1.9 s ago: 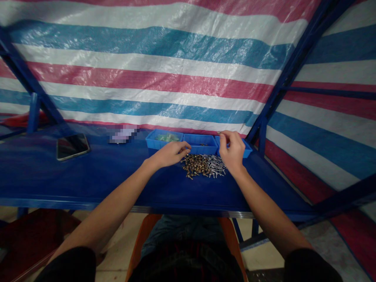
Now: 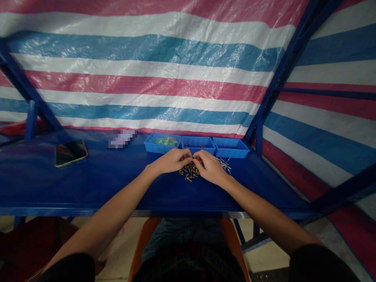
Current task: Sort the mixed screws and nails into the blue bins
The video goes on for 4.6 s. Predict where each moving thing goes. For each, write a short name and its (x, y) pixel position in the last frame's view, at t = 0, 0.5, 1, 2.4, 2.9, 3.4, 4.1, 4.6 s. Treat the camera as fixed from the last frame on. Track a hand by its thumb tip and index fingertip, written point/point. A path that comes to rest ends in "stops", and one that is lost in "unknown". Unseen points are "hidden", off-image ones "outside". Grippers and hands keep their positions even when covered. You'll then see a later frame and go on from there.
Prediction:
small metal screw: (193, 158) (195, 154) (208, 135) hidden hidden hidden hidden hidden
left hand: (193, 160)/(191, 162) (192, 155)/(189, 164) (182, 174)/(181, 172) (187, 151)/(186, 155) (186, 149)/(182, 158) (187, 149)/(183, 157) (186, 150)/(182, 158) (178, 172)/(181, 168)
right hand: (195, 161)/(193, 160) (199, 156)/(196, 156) (207, 137)/(207, 135) (190, 151)/(187, 153) (189, 155)/(188, 151) (191, 150)/(189, 148) (192, 145)/(193, 144) (197, 144)/(194, 144)

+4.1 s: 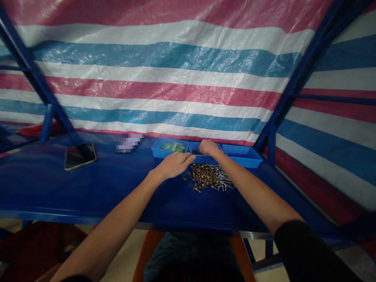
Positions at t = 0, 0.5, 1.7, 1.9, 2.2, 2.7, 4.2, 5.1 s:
small metal screw: hidden hidden (188, 175) (190, 168) (195, 158) (195, 158) hidden hidden
left hand: (195, 157)/(190, 165) (186, 181)/(188, 176) (184, 177)/(185, 177) (186, 170)/(188, 171) (195, 162)/(194, 159) (193, 160)/(193, 154) (177, 158)/(183, 157) (191, 156)/(190, 162)
right hand: (200, 152)/(200, 150) (205, 150)/(202, 150) (201, 146)/(199, 149) (202, 147)/(200, 150) (197, 165)/(194, 157) (198, 163)/(196, 160) (187, 173)/(188, 173) (195, 163)/(194, 159)

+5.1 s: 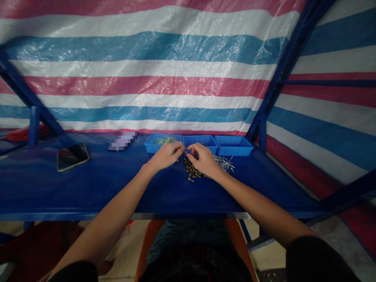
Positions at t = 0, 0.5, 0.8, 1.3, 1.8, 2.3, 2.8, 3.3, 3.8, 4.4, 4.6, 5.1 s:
small brass screw: hidden hidden hidden hidden hidden hidden hidden hidden hidden (180, 158) (182, 150) (188, 150)
left hand: (183, 149)/(182, 155) (180, 158)/(177, 164) (176, 166)/(175, 170) (173, 164)/(170, 168) (176, 156)/(175, 160) (178, 153)/(176, 157) (187, 153)/(184, 159) (186, 154)/(184, 158) (184, 145)/(180, 155) (179, 157)/(177, 160) (182, 148)/(179, 157) (187, 150)/(184, 160)
right hand: (188, 155)/(187, 152) (184, 163)/(185, 164) (180, 169)/(182, 168) (181, 165)/(182, 165) (188, 168)/(188, 169) (179, 171)/(179, 166) (189, 155)/(187, 158) (187, 158)/(187, 158) (191, 150)/(189, 150) (200, 144)/(201, 137) (186, 157)/(186, 151) (190, 152)/(189, 152)

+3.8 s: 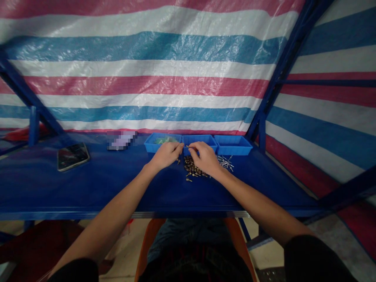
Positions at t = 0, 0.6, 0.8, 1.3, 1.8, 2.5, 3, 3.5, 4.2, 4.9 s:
small brass screw: hidden (179, 157) (182, 150) (187, 150) (201, 140) hidden hidden hidden hidden hidden
small brass screw: hidden hidden hidden hidden hidden (186, 150) (188, 150) (204, 133) hidden hidden
left hand: (183, 144)/(179, 155) (178, 157)/(177, 159) (181, 148)/(178, 156) (187, 150)/(184, 159) (184, 164)/(184, 164) (187, 153)/(184, 150) (187, 153)/(188, 151) (185, 158)/(190, 156) (185, 155)/(186, 152) (188, 154)/(190, 153)
right hand: (190, 149)/(188, 150) (200, 143)/(200, 137) (186, 157)/(186, 151) (190, 151)/(189, 152) (201, 143)/(201, 141) (189, 157)/(185, 154) (188, 152)/(190, 160) (205, 138)/(205, 136) (189, 156)/(187, 152) (192, 151)/(192, 156)

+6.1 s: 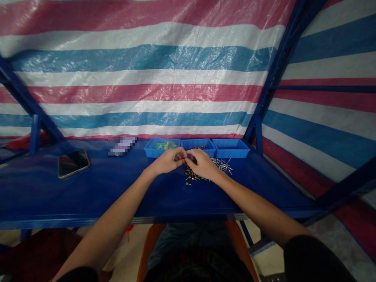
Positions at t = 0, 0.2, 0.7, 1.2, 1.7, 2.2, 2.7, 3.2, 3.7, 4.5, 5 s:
left hand: (185, 162)/(186, 159) (186, 157)/(183, 150) (183, 155)/(186, 151) (187, 158)/(187, 149) (188, 158)/(187, 152) (186, 156)/(187, 150) (187, 159)/(189, 153) (187, 159)/(191, 153) (188, 157)/(187, 150) (188, 157)/(188, 153) (183, 166)/(186, 164)
right hand: (187, 159)/(185, 156) (188, 160)/(185, 154) (190, 159)/(187, 158) (190, 158)/(185, 157) (189, 157)/(186, 158) (190, 152)/(190, 156) (188, 154)/(191, 161) (191, 155)/(192, 161) (190, 156)/(186, 156) (190, 155)/(188, 158) (205, 145)/(205, 139)

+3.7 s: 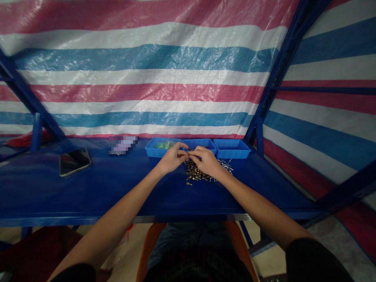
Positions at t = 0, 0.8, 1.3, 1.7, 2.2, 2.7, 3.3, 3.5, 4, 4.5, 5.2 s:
small brass screw: hidden hidden (185, 162) (188, 153) (188, 153) (187, 153) (188, 153) (189, 154) (190, 154) (191, 154) hidden
left hand: (189, 157)/(188, 149) (189, 156)/(189, 152) (184, 166)/(187, 164) (187, 158)/(188, 154) (188, 157)/(188, 150) (188, 157)/(189, 150) (190, 157)/(191, 150) (188, 156)/(190, 151) (190, 157)/(189, 159) (190, 158)/(191, 161) (185, 167)/(192, 166)
right hand: (191, 156)/(186, 156) (191, 155)/(188, 158) (206, 145)/(206, 139) (190, 158)/(186, 152) (190, 156)/(187, 154) (190, 158)/(184, 154) (191, 156)/(187, 155) (191, 155)/(188, 156) (191, 152)/(195, 161) (192, 153)/(194, 162) (207, 142)/(208, 138)

